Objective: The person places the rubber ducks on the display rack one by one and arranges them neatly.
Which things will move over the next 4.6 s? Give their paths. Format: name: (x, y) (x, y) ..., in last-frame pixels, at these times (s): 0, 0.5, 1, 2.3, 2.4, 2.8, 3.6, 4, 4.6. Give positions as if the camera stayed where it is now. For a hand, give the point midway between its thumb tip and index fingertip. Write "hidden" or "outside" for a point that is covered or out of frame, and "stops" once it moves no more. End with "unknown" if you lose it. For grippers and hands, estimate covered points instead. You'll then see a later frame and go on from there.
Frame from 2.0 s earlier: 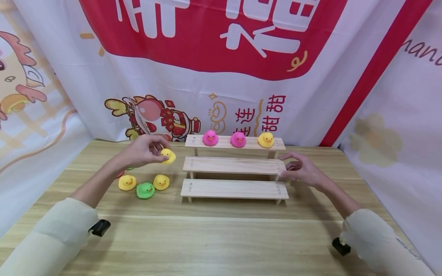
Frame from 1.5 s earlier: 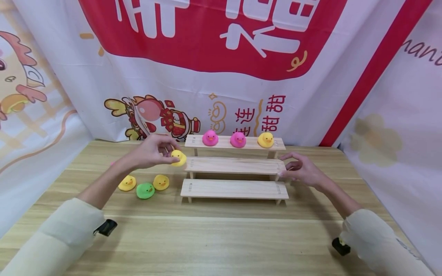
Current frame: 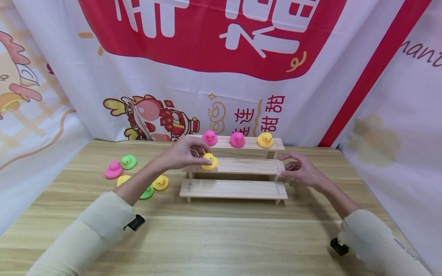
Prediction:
yellow rubber duck: (210, 161) (220, 161) (232, 162) (258, 164) (260, 164) (265, 164) stops
left hand: (208, 160) (219, 160) (232, 160) (260, 163) (262, 163) (268, 162) stops

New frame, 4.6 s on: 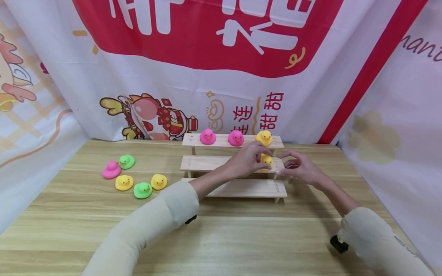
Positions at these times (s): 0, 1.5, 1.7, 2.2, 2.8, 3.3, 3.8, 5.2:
green rubber duck: (126, 161) (126, 161) (126, 161) (126, 161) (126, 161) (126, 162) (131, 159) (155, 151)
left hand: (269, 162) (194, 157) (182, 154) (152, 151) (128, 154) (125, 161) (131, 156) (153, 151)

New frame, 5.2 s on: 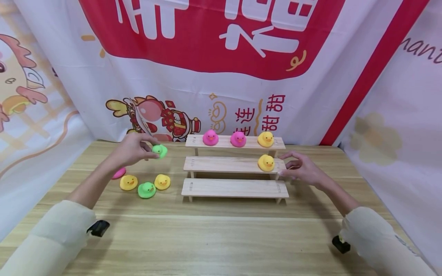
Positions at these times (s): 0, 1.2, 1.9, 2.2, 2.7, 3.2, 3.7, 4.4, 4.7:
green rubber duck: (160, 151) (180, 155) (196, 157) (202, 157) (213, 156) (225, 159) (232, 161) (239, 163) (239, 163)
left hand: (157, 151) (177, 154) (193, 156) (198, 157) (210, 156) (222, 159) (229, 160) (238, 163) (239, 163)

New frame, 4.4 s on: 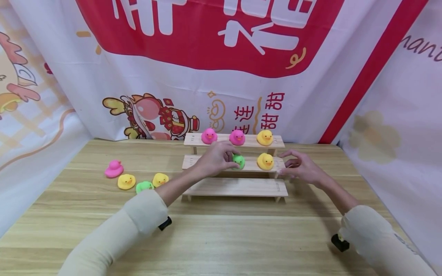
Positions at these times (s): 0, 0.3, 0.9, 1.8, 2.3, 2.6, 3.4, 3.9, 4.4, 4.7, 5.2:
pink rubber duck: (114, 169) (114, 169) (114, 169) (114, 169) (114, 169) (114, 169) (114, 169) (114, 169) (116, 168) (121, 165) (123, 164)
left hand: (237, 162) (238, 162) (237, 160) (205, 161) (178, 158) (162, 155) (130, 154) (114, 159) (118, 162) (121, 160) (122, 160)

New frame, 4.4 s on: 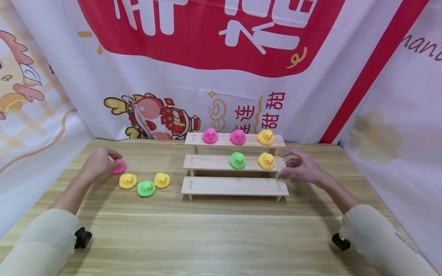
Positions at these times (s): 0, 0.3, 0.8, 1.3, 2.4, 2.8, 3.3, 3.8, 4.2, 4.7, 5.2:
pink rubber duck: (118, 166) (123, 164) (124, 163) (135, 159) (155, 155) (162, 155) (167, 154) (180, 157) (190, 159) (205, 160) (211, 160)
left hand: (120, 161) (123, 159) (124, 160) (134, 157) (152, 154) (158, 153) (164, 154) (175, 156) (186, 156) (202, 158) (208, 159)

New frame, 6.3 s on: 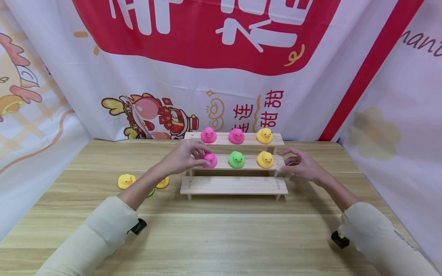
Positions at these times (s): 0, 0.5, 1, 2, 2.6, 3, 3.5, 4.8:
yellow rubber duck: (126, 181) (126, 181) (126, 181) (126, 181) (126, 181) (127, 180) (132, 171) (152, 168)
left hand: (208, 159) (206, 158) (189, 157) (131, 172) (130, 179) (132, 177) (136, 170) (154, 169)

